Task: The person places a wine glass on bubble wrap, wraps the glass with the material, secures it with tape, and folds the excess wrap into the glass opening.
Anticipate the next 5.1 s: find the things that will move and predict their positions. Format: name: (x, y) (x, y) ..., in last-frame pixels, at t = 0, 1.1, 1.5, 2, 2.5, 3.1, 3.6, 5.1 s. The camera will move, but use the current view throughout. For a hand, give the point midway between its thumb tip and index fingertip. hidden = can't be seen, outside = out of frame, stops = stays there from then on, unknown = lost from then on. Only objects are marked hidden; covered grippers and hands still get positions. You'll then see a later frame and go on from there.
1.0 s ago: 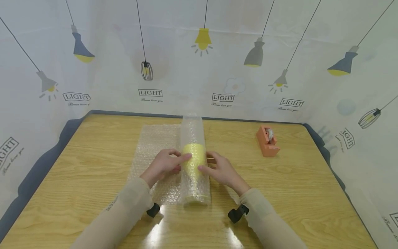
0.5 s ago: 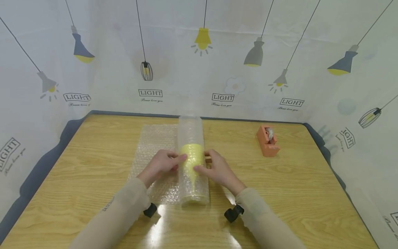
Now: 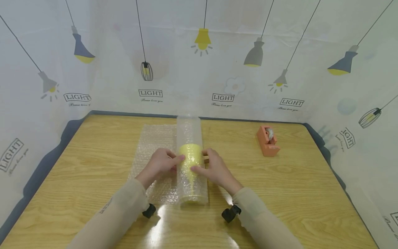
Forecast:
yellow wine glass: (191, 169) (188, 170) (187, 170) (184, 169) (180, 169) (180, 169) (185, 169) (183, 169)
left hand: (182, 157) (187, 160) (183, 160) (177, 159) (171, 158) (172, 158) (177, 158) (174, 154)

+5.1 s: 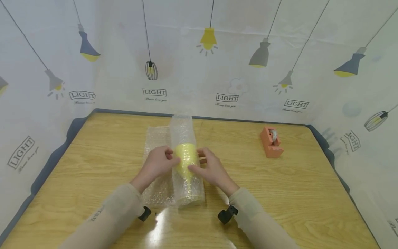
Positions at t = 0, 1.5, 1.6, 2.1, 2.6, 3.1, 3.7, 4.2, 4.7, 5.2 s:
yellow wine glass: (187, 169) (181, 168) (181, 169) (178, 169) (179, 169) (182, 170) (181, 171) stops
right hand: (193, 156) (191, 156) (191, 156) (188, 156) (187, 157) (190, 157) (188, 158) stops

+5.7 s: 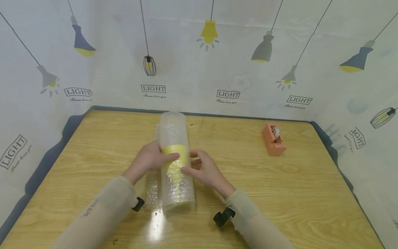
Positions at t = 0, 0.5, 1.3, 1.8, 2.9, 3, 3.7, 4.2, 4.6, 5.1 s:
yellow wine glass: (175, 171) (171, 172) (173, 171) (173, 170) (166, 171) (167, 171) (176, 170) (181, 171) stops
clear bubble wrap sheet: (173, 163) (170, 163) (171, 163) (171, 163) (167, 162) (167, 162) (176, 162) (181, 163) stops
left hand: (175, 152) (166, 154) (170, 154) (170, 151) (161, 152) (161, 152) (167, 154) (172, 157) (172, 155) (172, 152)

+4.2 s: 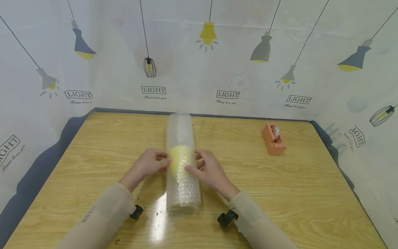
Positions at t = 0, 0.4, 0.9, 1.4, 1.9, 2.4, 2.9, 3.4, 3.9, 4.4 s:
left hand: (173, 157) (173, 156) (173, 153) (180, 155) (179, 157) (176, 155) (176, 158) (179, 158) (182, 157) (177, 148)
right hand: (191, 157) (192, 158) (189, 158) (183, 158) (181, 160) (186, 160) (188, 159) (192, 158) (194, 159) (188, 159)

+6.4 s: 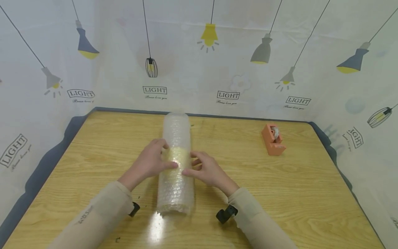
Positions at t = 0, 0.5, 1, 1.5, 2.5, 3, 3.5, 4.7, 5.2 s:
yellow wine glass: (177, 173) (175, 173) (183, 171) (189, 170) stops
clear bubble wrap sheet: (177, 164) (175, 164) (183, 162) (189, 162) stops
left hand: (175, 155) (173, 154) (177, 154) (181, 156) (181, 151) (190, 151) (190, 153) stops
right hand: (187, 160) (185, 159) (190, 156) (194, 155) (191, 157) (189, 160) (189, 160) (207, 156) (231, 147)

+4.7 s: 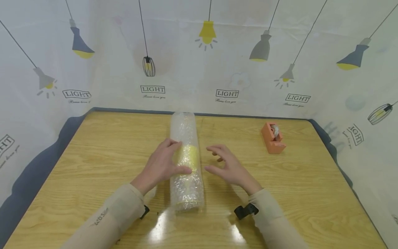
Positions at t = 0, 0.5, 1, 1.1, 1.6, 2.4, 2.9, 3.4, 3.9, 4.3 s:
right hand: (206, 155) (230, 147) (258, 143) (262, 142) (272, 140) (272, 144) (272, 143) (272, 144) (272, 143) (275, 137)

